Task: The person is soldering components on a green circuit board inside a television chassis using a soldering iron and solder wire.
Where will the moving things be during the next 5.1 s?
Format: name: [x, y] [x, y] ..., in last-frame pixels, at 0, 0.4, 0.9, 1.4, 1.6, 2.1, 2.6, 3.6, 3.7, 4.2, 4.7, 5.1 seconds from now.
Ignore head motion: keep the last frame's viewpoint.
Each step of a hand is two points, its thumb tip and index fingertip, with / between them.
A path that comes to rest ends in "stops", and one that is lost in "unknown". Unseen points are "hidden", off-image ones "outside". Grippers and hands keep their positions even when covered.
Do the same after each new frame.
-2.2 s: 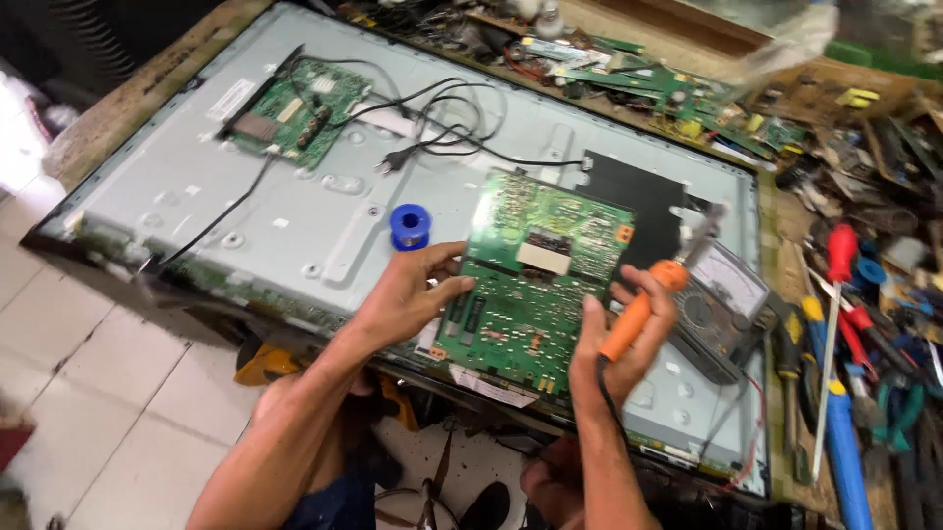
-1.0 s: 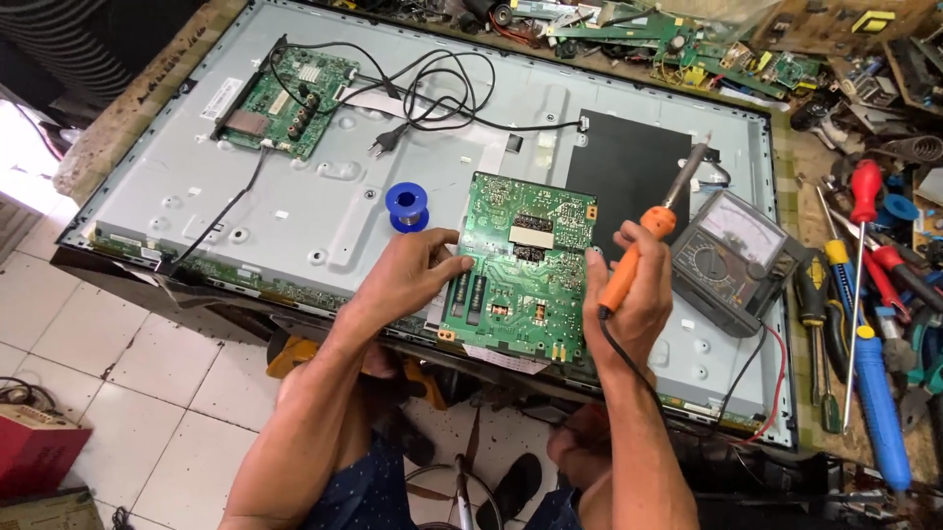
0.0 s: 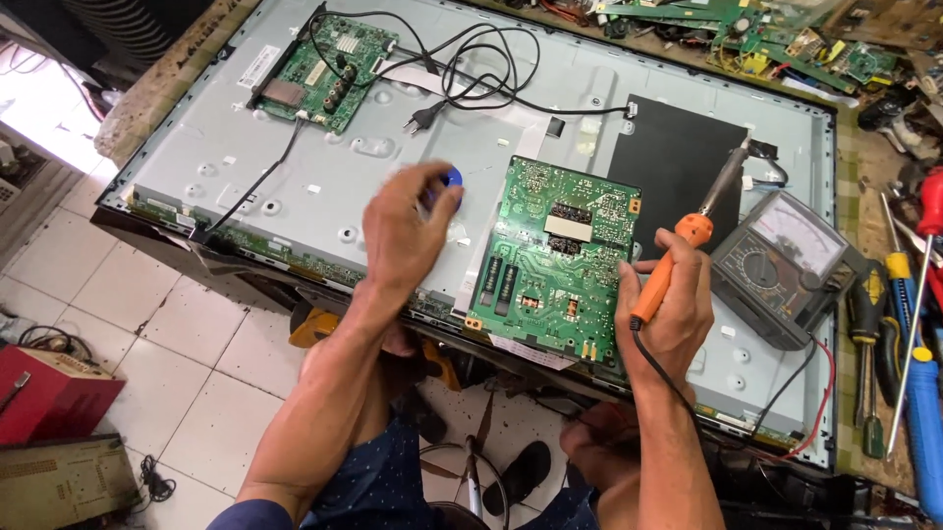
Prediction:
large green circuit board: [557, 256] [557, 256] [557, 256] [557, 256] [559, 250] [573, 233] [568, 234] [546, 256] stops
orange-handled soldering iron: [691, 233] [681, 234] [684, 234] [680, 234] [688, 231] [731, 238] [720, 237] [705, 232] [696, 239] [628, 252] [643, 248] [649, 249]
blue solder wire spool: [449, 181] [441, 188] [450, 183] [465, 202] [469, 207] [459, 205] [453, 204] [466, 214] [494, 245] [524, 273] [516, 271] [517, 260]
left hand: [460, 195]/[454, 171] [455, 211]/[434, 154] [458, 188]/[444, 150] [471, 193]/[468, 176] [473, 201]/[472, 180] [462, 202]/[466, 175] [457, 199]/[461, 172] [483, 225]/[480, 189] [506, 253]/[511, 218] [550, 300]/[556, 260] [547, 295]/[555, 261] [537, 288]/[539, 249]
right hand: [629, 263]/[660, 237] [623, 269]/[651, 238] [623, 265]/[655, 235] [622, 263]/[657, 233] [624, 262]/[664, 233] [639, 258]/[695, 237] [630, 257]/[683, 236] [623, 259]/[670, 237] [616, 269]/[659, 250] [582, 290]/[604, 280] [595, 287]/[617, 276] [612, 285]/[627, 279]

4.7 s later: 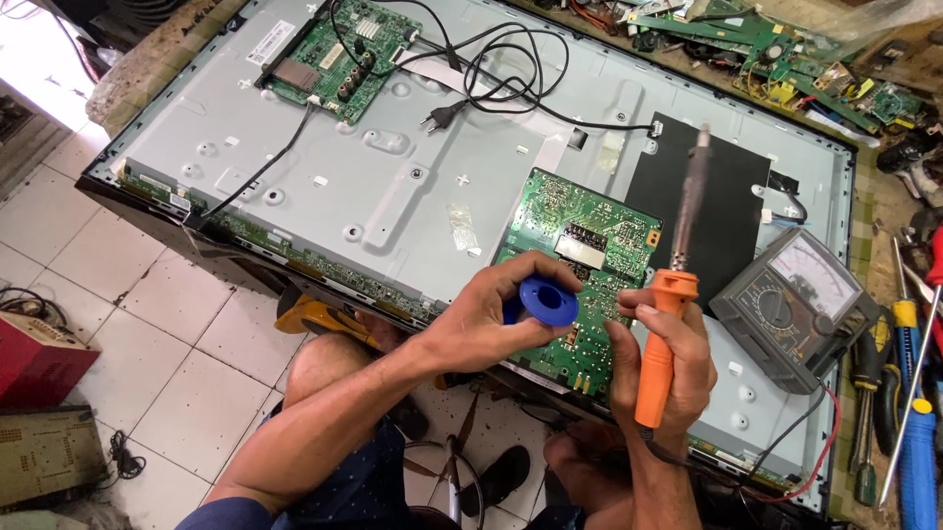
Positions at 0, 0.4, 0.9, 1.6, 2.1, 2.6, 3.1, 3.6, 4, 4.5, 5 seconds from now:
orange-handled soldering iron: [675, 289] [678, 288] [766, 308] [716, 299] [709, 295] [710, 295] [720, 301] [709, 298] stops
blue solder wire spool: [541, 303] [542, 291] [532, 208] [536, 232] stops
left hand: [566, 326]/[578, 290] [555, 316]/[561, 276] [543, 228]/[546, 197] [544, 245]/[552, 223] [547, 249]/[553, 226] stops
right hand: [618, 322]/[644, 315] [633, 320]/[651, 316] [799, 328]/[791, 310] [751, 303]/[737, 302] [748, 300]/[732, 298] [744, 301]/[730, 299] [750, 309]/[742, 306] [739, 304]/[731, 302] [733, 313]/[733, 306] stops

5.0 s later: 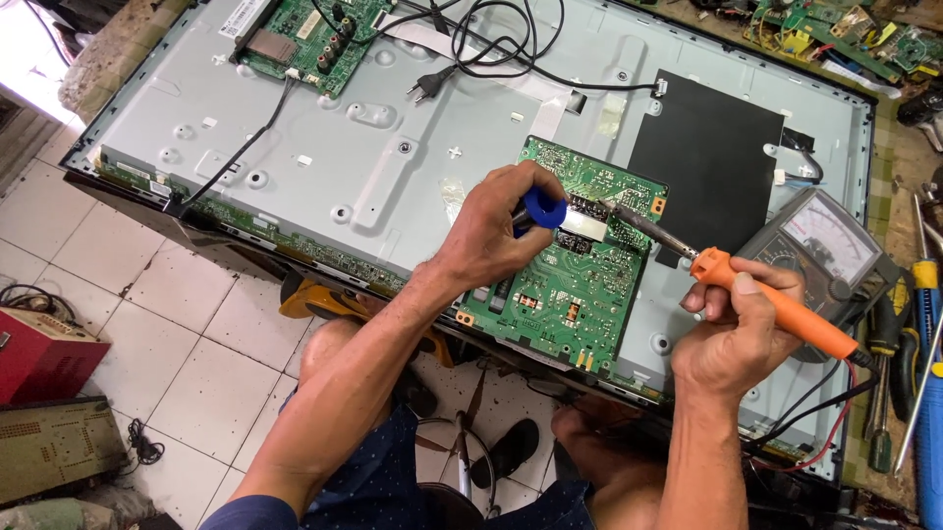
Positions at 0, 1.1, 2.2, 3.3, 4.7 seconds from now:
right hand: [738, 283]/[740, 276] [748, 290]/[749, 280] [750, 291]/[751, 283] stops

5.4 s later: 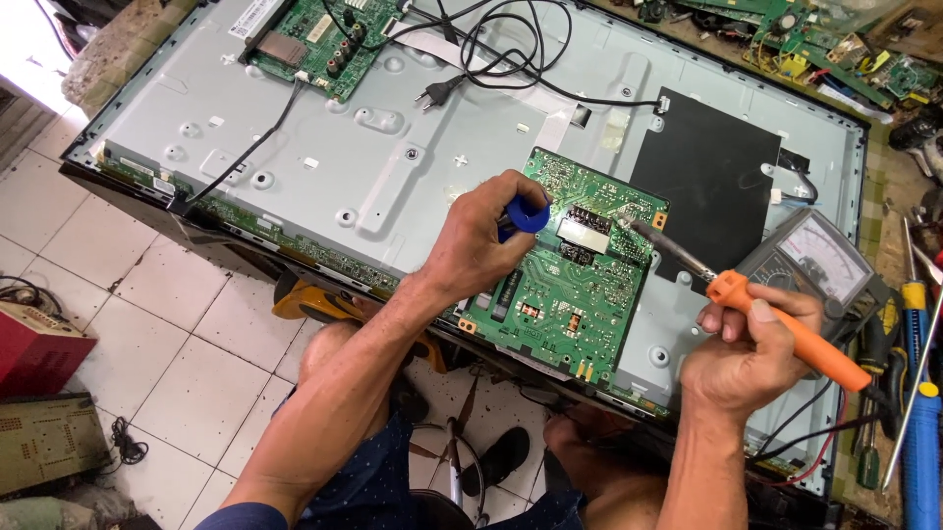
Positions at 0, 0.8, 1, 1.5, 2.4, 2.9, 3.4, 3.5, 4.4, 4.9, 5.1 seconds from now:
orange-handled soldering iron: [731, 291] [698, 280] [700, 281] [701, 281] [706, 279] [751, 282] [712, 281] [709, 278] [699, 278] stops
blue solder wire spool: [523, 215] [526, 220] [527, 221] [535, 224] [539, 226] [529, 220] [527, 223] [531, 219] [537, 227] stops
left hand: [527, 232]/[539, 204] [534, 233]/[542, 209] [537, 235]/[544, 210] [544, 236]/[554, 215] [546, 239]/[556, 218] [538, 232]/[544, 207] [536, 235]/[540, 209] [540, 237]/[545, 210] [545, 241]/[554, 216] stops
right hand: [754, 311]/[752, 302] [719, 299]/[720, 290] [723, 300]/[724, 291] [725, 299]/[724, 290] [730, 297]/[730, 288] [789, 297]/[783, 289] [746, 292]/[739, 289] [743, 293]/[737, 291] [730, 289]/[725, 286] stops

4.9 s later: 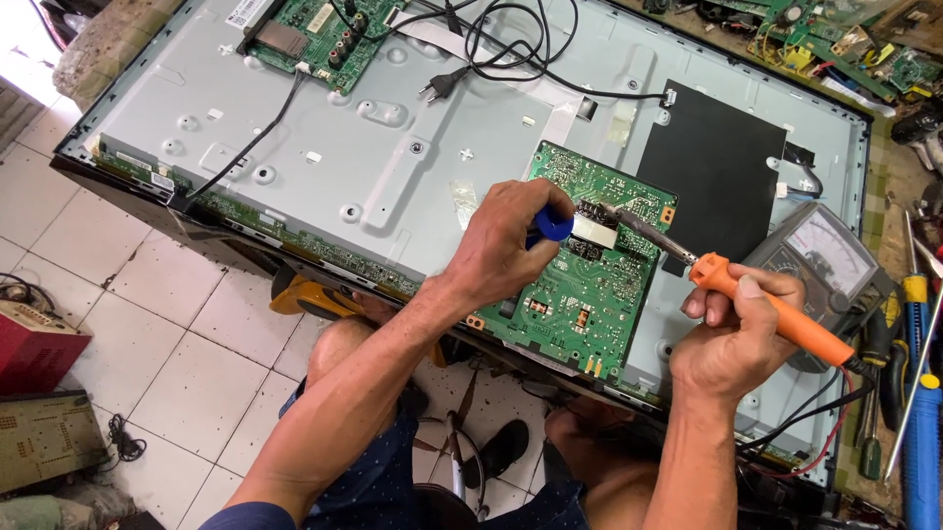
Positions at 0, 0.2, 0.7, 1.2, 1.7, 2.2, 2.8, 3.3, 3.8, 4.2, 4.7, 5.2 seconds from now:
right hand: [744, 288]/[740, 284] [743, 289]/[739, 283] [745, 288]/[739, 285] [759, 296]/[750, 293] [725, 289]/[720, 288] [726, 287]/[722, 286] [736, 284]/[727, 282] [734, 285]/[726, 283] [731, 287]/[727, 283] [730, 286]/[727, 285] [739, 288]/[732, 287] [730, 285]/[724, 284]

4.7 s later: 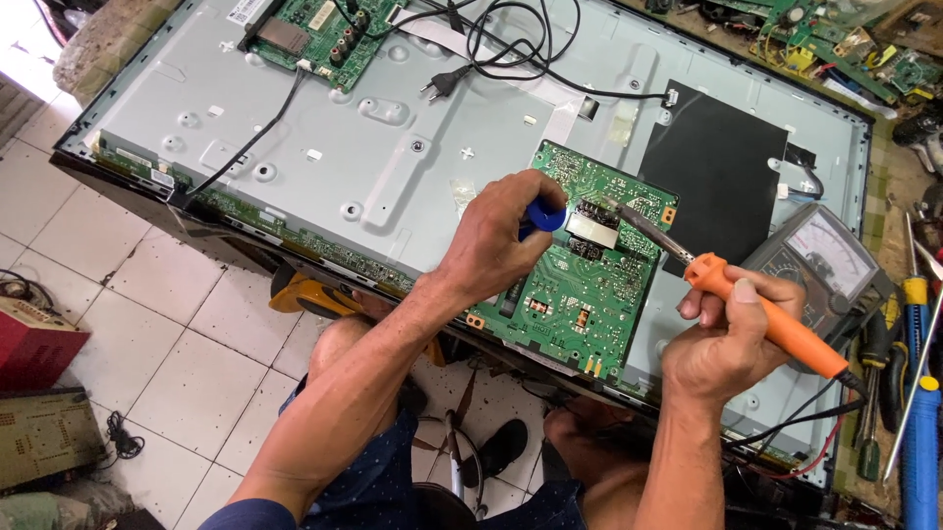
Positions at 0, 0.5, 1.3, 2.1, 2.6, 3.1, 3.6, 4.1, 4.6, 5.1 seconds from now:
orange-handled soldering iron: [709, 275] [701, 275] [694, 272] [695, 273] [696, 274] [696, 274] [705, 276] [697, 275] [687, 270] [689, 271]
right hand: [741, 290]/[733, 289] [732, 286]/[725, 286] [722, 289]/[720, 285] [723, 285]/[720, 284] [722, 287]/[719, 285] [723, 286]/[720, 285] [733, 291]/[728, 289] [725, 287]/[718, 286] [717, 283]/[710, 282] [718, 282]/[712, 282]

